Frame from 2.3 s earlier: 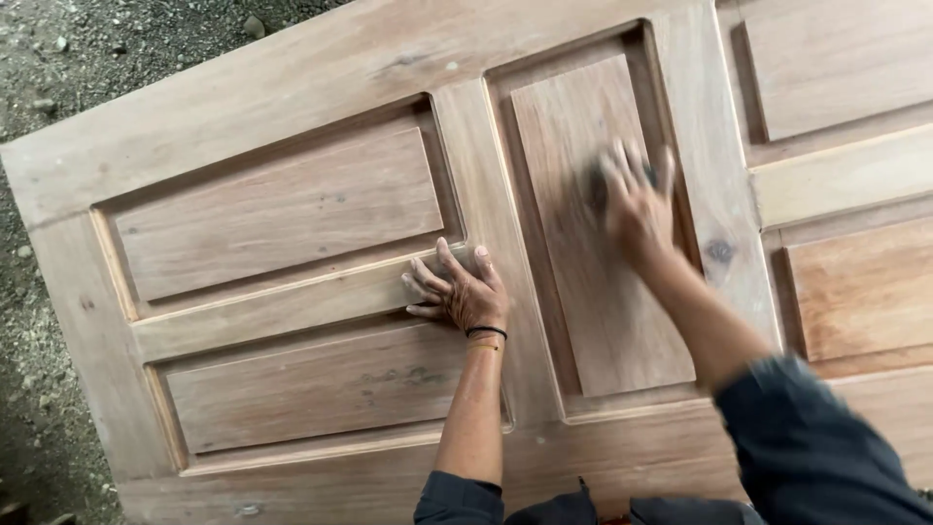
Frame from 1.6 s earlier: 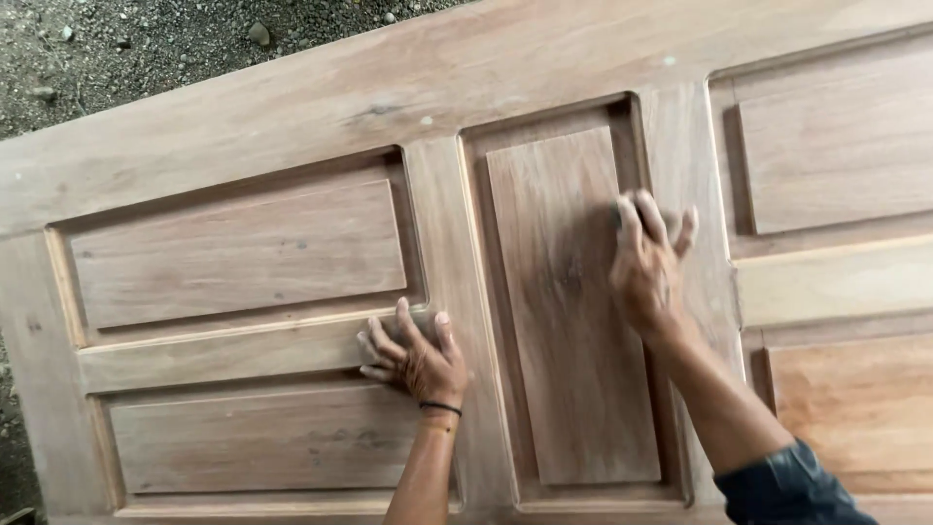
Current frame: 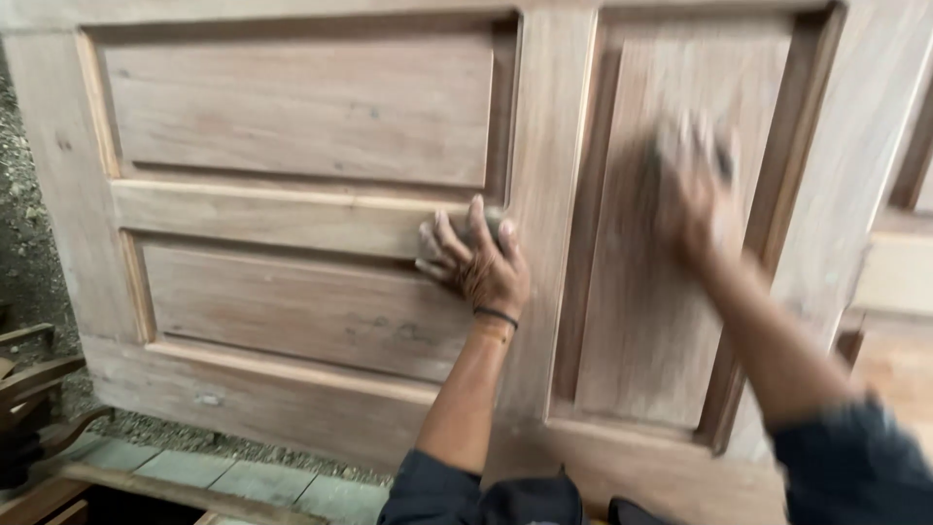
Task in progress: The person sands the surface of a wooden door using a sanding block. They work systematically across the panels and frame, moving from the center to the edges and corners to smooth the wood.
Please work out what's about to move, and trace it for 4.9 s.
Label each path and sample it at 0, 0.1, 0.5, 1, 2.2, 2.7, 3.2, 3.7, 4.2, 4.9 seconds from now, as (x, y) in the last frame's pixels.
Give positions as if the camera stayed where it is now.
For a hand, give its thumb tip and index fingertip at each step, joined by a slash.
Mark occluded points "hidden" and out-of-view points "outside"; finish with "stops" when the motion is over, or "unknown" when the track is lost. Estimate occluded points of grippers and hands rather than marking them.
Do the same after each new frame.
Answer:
dark sandpaper sanding block: (695, 157) (697, 72) (601, 402) (557, 399) (529, 341) (531, 389) (486, 436) (431, 435) (537, 316) (551, 382)
left hand: (506, 227)/(479, 204) (505, 230)/(476, 204) (542, 306)/(516, 259) (522, 481)/(513, 436) (455, 443)/(453, 412) (401, 420)/(399, 399) (380, 416)/(379, 395) (388, 399)/(378, 381) (450, 284)/(420, 243) (468, 263)/(435, 221)
right hand: (714, 171)/(694, 121) (689, 122)/(667, 55) (581, 402)/(570, 367) (550, 406)/(541, 375) (510, 353)/(492, 325) (513, 396)/(502, 368) (480, 449)/(460, 424) (430, 450)/(412, 429) (532, 345)/(517, 308) (546, 387)/(541, 356)

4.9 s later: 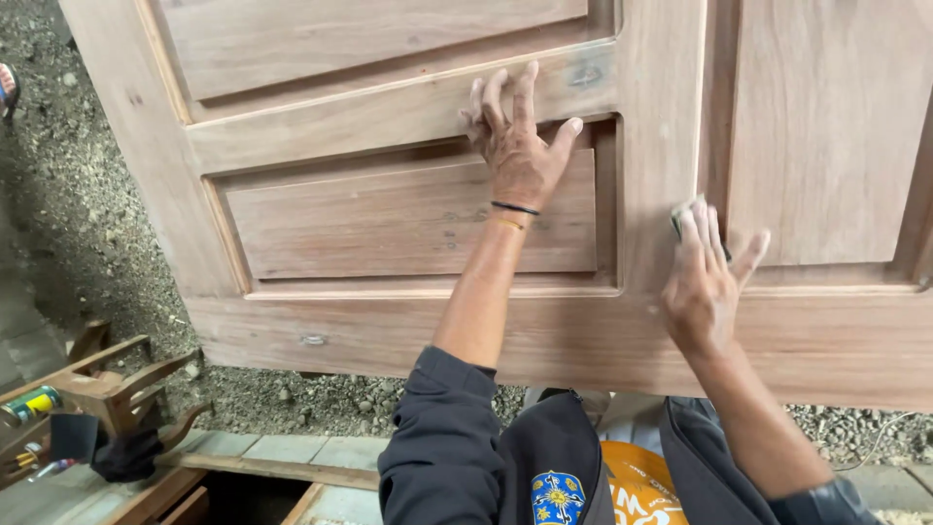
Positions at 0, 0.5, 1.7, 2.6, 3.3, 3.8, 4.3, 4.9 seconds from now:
dark sandpaper sanding block: (698, 233) (699, 234) (699, 232) (562, 48) (529, 53) (536, 39) (505, 48) (612, 8)
left hand: (573, 126)/(535, 75) (585, 155)/(572, 131) (603, 169)/(586, 133) (402, 125)/(365, 109) stops
right hand: (691, 243)/(684, 205) (689, 257)/(685, 222) (690, 255)/(686, 223) (578, 71)/(558, 39) (524, 43)/(552, 43) (519, 37)/(538, 34) (500, 34)/(499, 39) (621, 7)/(631, 16)

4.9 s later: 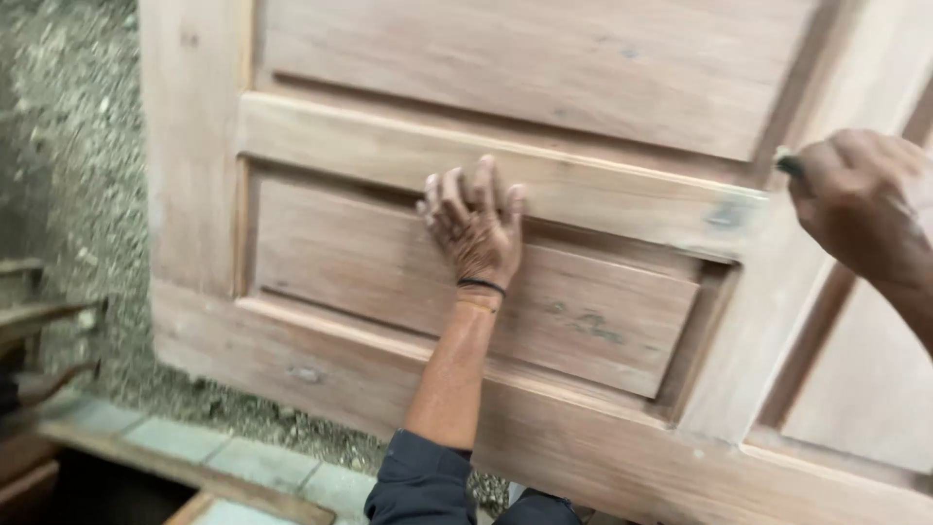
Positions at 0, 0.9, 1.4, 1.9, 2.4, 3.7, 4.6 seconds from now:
dark sandpaper sanding block: (789, 165) (866, 254) outside outside outside outside outside
left hand: (521, 191)/(486, 160) (525, 186)/(497, 156) (529, 182)/(503, 150) (535, 185)/(510, 153) (532, 179)/(507, 152) (537, 161)/(507, 144) (763, 509)/(796, 458)
right hand: (799, 168)/(809, 182) (847, 281)/(883, 232) outside outside outside (923, 253)/outside outside/(859, 519)

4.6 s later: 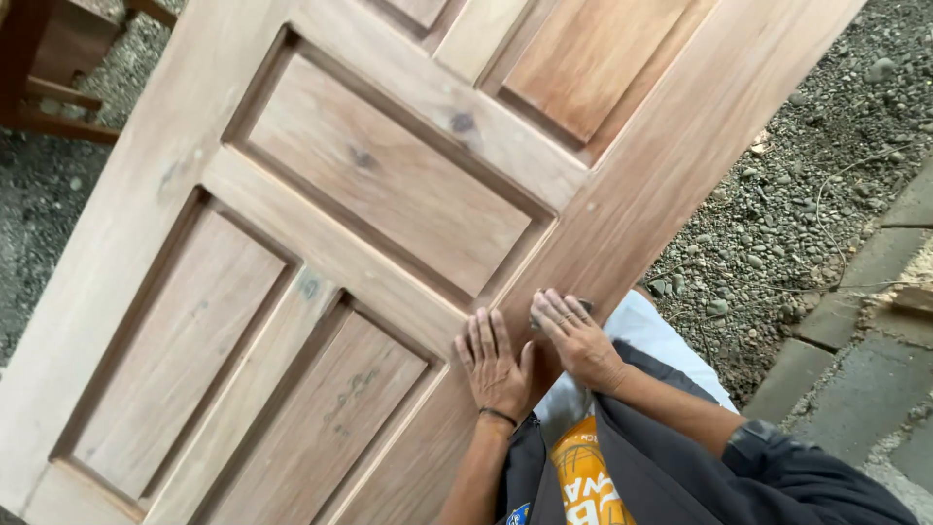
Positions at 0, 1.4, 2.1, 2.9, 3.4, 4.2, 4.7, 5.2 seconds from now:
dark sandpaper sanding block: (558, 312) hidden outside (645, 137) (635, 114) (612, 124) (597, 145) (602, 154)
left hand: (535, 345)/(496, 312) (676, 125)/(639, 130) (609, 199)/(594, 246) (627, 203)/(616, 240) stops
right hand: (556, 323)/(536, 300) outside outside/(741, 11) (669, 115)/(654, 138) (644, 111)/(625, 127) (615, 122)/(603, 135) (604, 148)/(590, 143) (607, 148)/(616, 144)

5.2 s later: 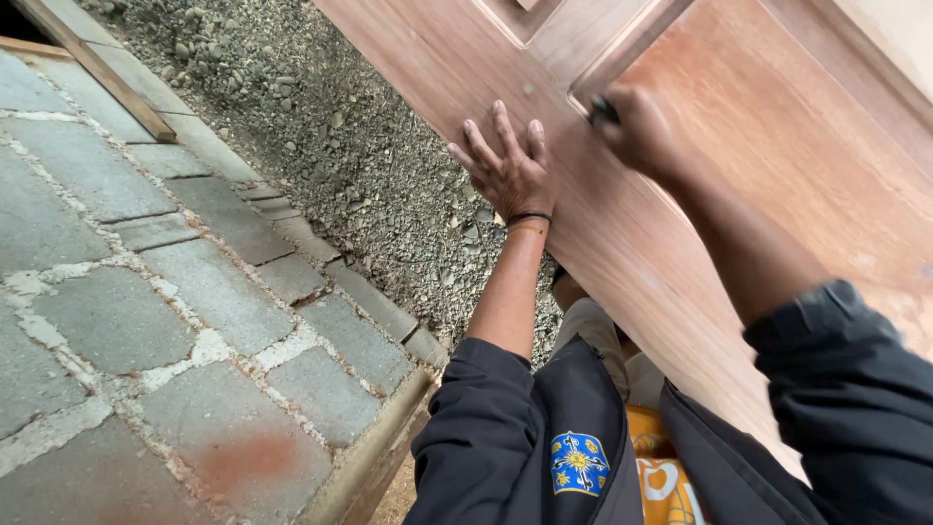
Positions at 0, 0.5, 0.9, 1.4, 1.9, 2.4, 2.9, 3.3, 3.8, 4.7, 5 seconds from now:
dark sandpaper sanding block: (602, 112) (614, 124) (581, 98) (606, 121) (672, 193) (705, 226) (821, 343) (903, 435) outside (928, 451) (922, 447)
left hand: (533, 123)/(495, 107) (538, 124)/(498, 107) (533, 121)/(493, 105) (541, 123)/(498, 105) (539, 123)/(497, 102) (534, 119)/(495, 100) (564, 169)/(532, 147) (640, 230)/(604, 207) (631, 223)/(600, 204) stops
right hand: (607, 121)/(609, 130) (617, 134)/(619, 143) (586, 102)/(590, 110) (610, 129)/(620, 134) (683, 203)/(685, 208) (706, 234)/(706, 232) (811, 351)/(810, 334) (897, 429)/(891, 418) outside (921, 445)/(924, 450) (919, 443)/(919, 447)

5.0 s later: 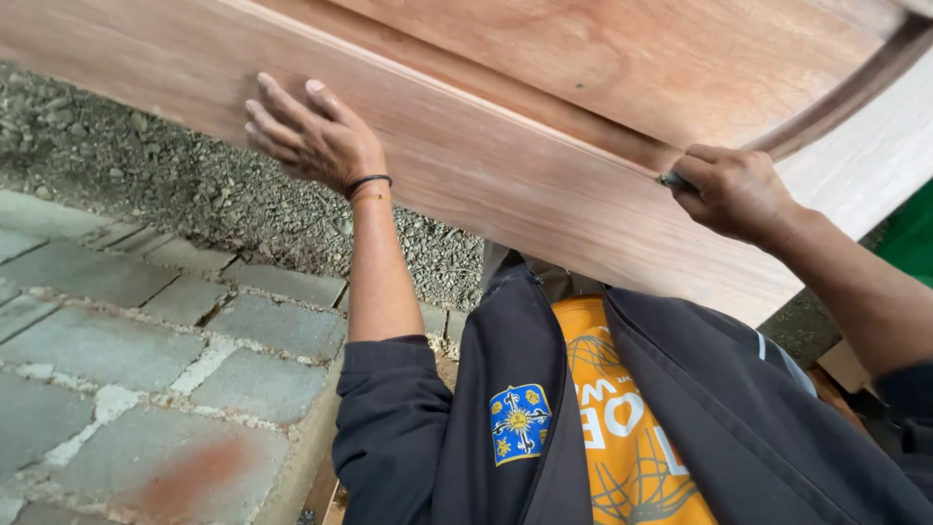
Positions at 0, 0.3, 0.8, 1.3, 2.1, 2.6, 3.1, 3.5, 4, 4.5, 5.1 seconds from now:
dark sandpaper sanding block: (676, 181) (576, 141) (329, 18) (292, 0) outside outside (433, 76) (294, 9) (479, 94) (625, 155) (661, 172)
left hand: (311, 88)/(262, 84) (314, 90)/(261, 85) (295, 97)/(248, 92) (302, 97)/(254, 89) (300, 94)/(253, 85) (304, 93)/(257, 85) (296, 93)/(248, 87) (301, 92)/(253, 82) (317, 86)/(265, 75) stops
right hand: (672, 179)/(675, 182) (577, 144)/(578, 143) (336, 25)/(356, 30) (290, 1)/(304, 3) outside outside (415, 74)/(414, 80) (294, 8)/(305, 22) (484, 106)/(479, 101) (638, 174)/(643, 169) (661, 174)/(654, 177)

